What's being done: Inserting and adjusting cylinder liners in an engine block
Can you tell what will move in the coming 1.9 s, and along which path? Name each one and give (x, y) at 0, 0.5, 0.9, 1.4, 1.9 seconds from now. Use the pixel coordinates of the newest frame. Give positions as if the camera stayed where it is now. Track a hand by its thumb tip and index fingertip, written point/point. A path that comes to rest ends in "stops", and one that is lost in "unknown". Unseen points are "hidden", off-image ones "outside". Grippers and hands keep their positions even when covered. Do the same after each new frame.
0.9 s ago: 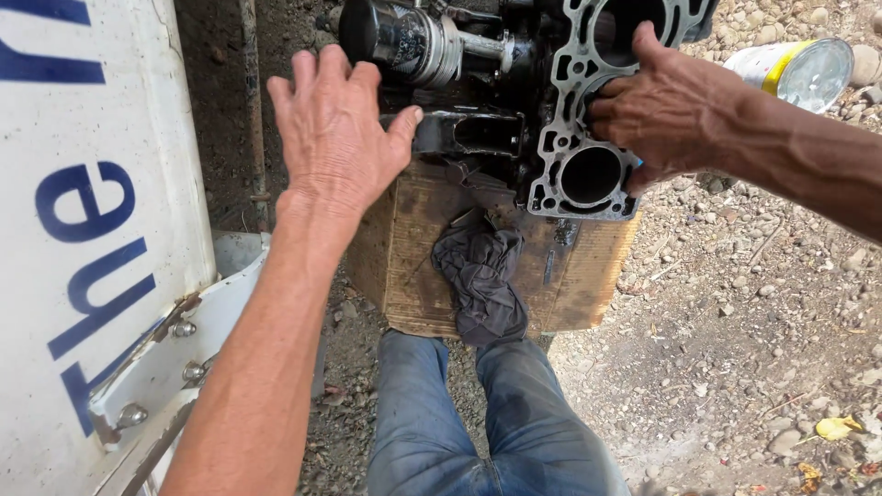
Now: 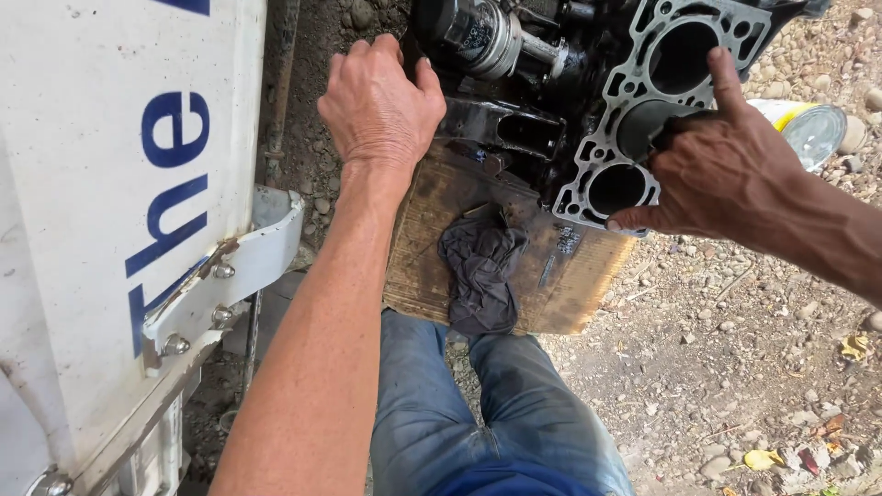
right hand: (624, 216)/(651, 132) (623, 221)/(679, 192) (584, 152)/(647, 188) (683, 132)/(704, 77) (688, 122)/(673, 143)

